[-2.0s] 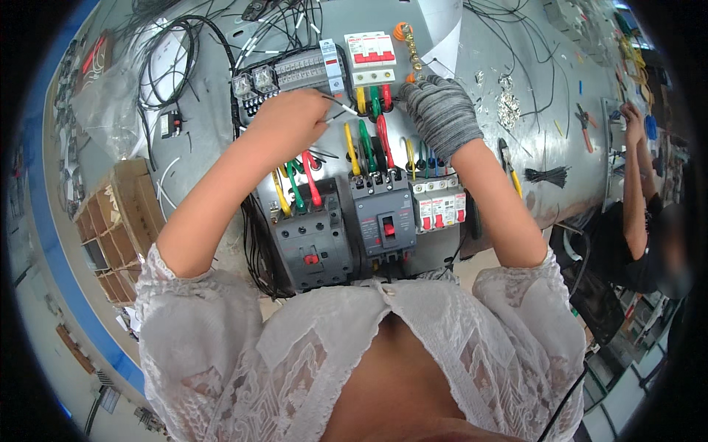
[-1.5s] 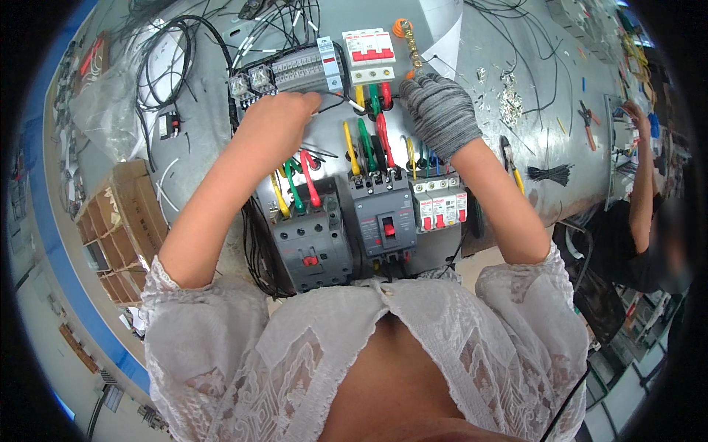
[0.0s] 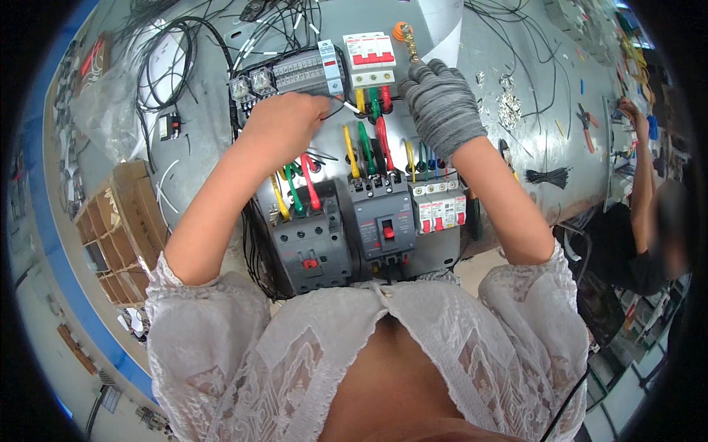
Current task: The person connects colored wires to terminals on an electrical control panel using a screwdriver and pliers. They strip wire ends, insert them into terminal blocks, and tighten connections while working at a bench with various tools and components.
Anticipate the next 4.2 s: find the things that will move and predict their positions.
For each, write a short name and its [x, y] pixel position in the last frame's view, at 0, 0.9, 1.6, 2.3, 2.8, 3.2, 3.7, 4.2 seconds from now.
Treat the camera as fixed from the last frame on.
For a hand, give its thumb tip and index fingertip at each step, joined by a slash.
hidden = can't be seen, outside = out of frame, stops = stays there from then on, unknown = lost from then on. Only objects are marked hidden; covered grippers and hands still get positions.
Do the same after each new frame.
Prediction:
long thin black wire: hidden hidden hidden [365, 100] [361, 116] [351, 120] [359, 84] [355, 73]
left hand: [317, 122]/[315, 119] [315, 122]/[339, 103] [321, 124]/[337, 104] [363, 106]/[361, 96] [353, 120]/[348, 115] [343, 128]/[341, 122] [361, 90]/[365, 84] [366, 82]/[366, 71]
right hand: [414, 98]/[408, 84] [378, 106]/[378, 96] [409, 87]/[403, 72] [416, 92]/[413, 85] [410, 94]/[407, 85] [405, 91]/[406, 84] [418, 102]/[408, 94] [421, 101]/[408, 91]

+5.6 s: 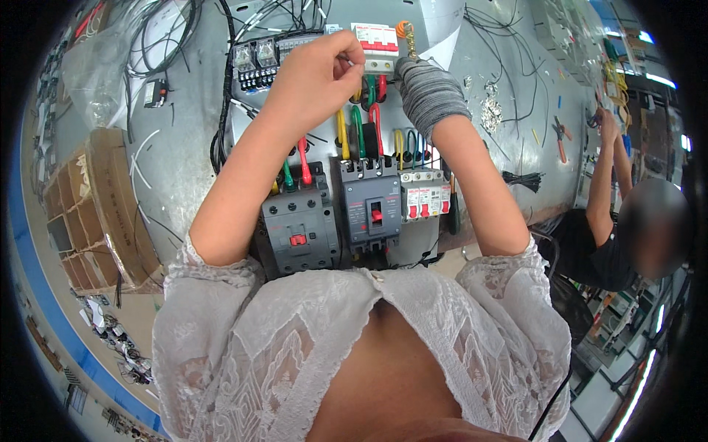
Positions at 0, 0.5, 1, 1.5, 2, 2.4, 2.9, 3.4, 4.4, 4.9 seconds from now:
long thin black wire: [348, 61] [350, 64] [386, 80] [398, 80] [405, 71] [400, 77] [390, 80] stops
left hand: [359, 71]/[353, 68] [357, 70]/[353, 67] [363, 74]/[359, 69] [384, 81]/[390, 76] [394, 83]/[394, 77] [398, 69]/[399, 59] [316, 100]/[337, 96] [337, 96]/[349, 84] [338, 98]/[341, 86] [342, 96]/[337, 87]
right hand: [407, 84]/[403, 77] [396, 83]/[399, 75] [403, 84]/[401, 77] [409, 80]/[412, 71] [414, 82]/[418, 68] [417, 82]/[413, 65] [412, 77]/[403, 66] [407, 81]/[398, 64] stops

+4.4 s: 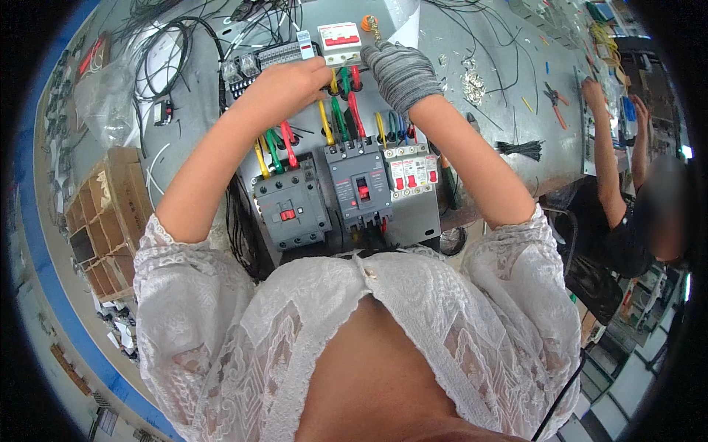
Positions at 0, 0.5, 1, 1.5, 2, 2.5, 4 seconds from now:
long thin black wire: [367, 70] [366, 72] [423, 101] [422, 95] [428, 100] [428, 100] [420, 81]
left hand: [320, 93]/[320, 83] [323, 91]/[317, 84] [316, 94]/[314, 88] [323, 94]/[322, 83] [318, 86]/[313, 80] [317, 84]/[317, 80] [327, 125]/[320, 120]
right hand: [386, 70]/[371, 58] [375, 68]/[371, 61] [354, 76]/[348, 66] [349, 76]/[348, 67] [353, 78]/[350, 69] [350, 77]/[347, 68] [339, 120]/[339, 104]

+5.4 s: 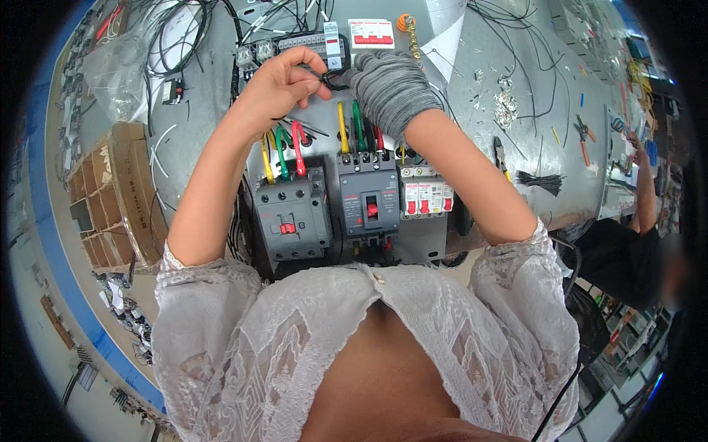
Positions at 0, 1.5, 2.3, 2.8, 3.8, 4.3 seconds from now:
long thin black wire: [446, 102] hidden [446, 100] [448, 103] [469, 115] [471, 112]
black spiral cable wrap: [331, 80] [341, 79] [344, 89] [332, 81] [337, 79] [341, 79]
left hand: [319, 86]/[323, 73] [330, 85]/[331, 77] [333, 95]/[327, 87] [329, 87]/[323, 74] [334, 86]/[334, 75] [332, 88]/[338, 76]
right hand: [364, 86]/[354, 80] [352, 88]/[354, 75] [366, 88]/[359, 84] [349, 88]/[346, 75] [347, 94]/[348, 68] [353, 94]/[353, 81]

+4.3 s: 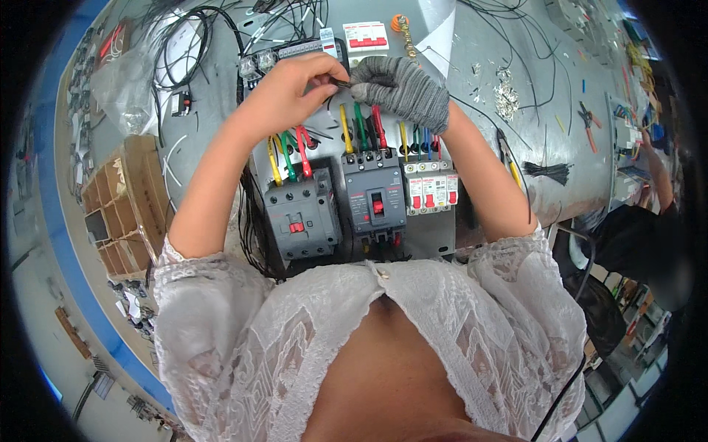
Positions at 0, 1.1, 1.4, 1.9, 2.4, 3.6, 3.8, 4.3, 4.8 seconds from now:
black wire with white sleeve: hidden [335, 119] [336, 118] [342, 114] [339, 110] [359, 112] [366, 102] [360, 104] [351, 110]
long thin black wire: [468, 105] [472, 105] [468, 103] [478, 102] [487, 104] [461, 97] [454, 95] [459, 97] [447, 101]
left hand: [332, 92]/[337, 80] [343, 88]/[343, 74] [344, 89]/[344, 75] [349, 83]/[349, 60] [346, 88]/[346, 73] [340, 87]/[343, 67] [338, 95]/[341, 75] [340, 86]/[343, 78] [339, 85]/[335, 79]
right hand: [353, 96]/[353, 84] [357, 95]/[360, 81] [355, 92]/[359, 73] [363, 93]/[361, 77] [364, 82]/[363, 66] [356, 88]/[359, 72] [360, 81]/[361, 66] [359, 80]/[354, 60] [358, 91]/[365, 61]

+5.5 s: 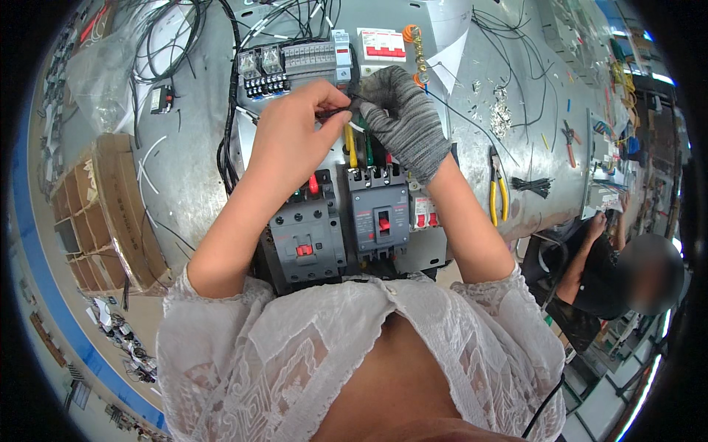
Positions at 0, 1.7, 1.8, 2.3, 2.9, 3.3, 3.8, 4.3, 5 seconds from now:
black wire with white sleeve: [356, 127] [348, 132] [348, 131] [369, 129] [349, 143] [363, 128] [369, 134] [364, 135] [354, 132]
black spiral cable wrap: [336, 109] [354, 97] [354, 96] [361, 90] [355, 90] [355, 75] [350, 112] [347, 113] [343, 85]
left hand: [342, 117]/[339, 105] [350, 113]/[350, 93] [350, 113]/[351, 92] [355, 107]/[358, 86] [349, 97]/[342, 88] [353, 99]/[349, 97] [345, 111]/[346, 111] [355, 93]/[353, 84] [338, 95]/[329, 84]

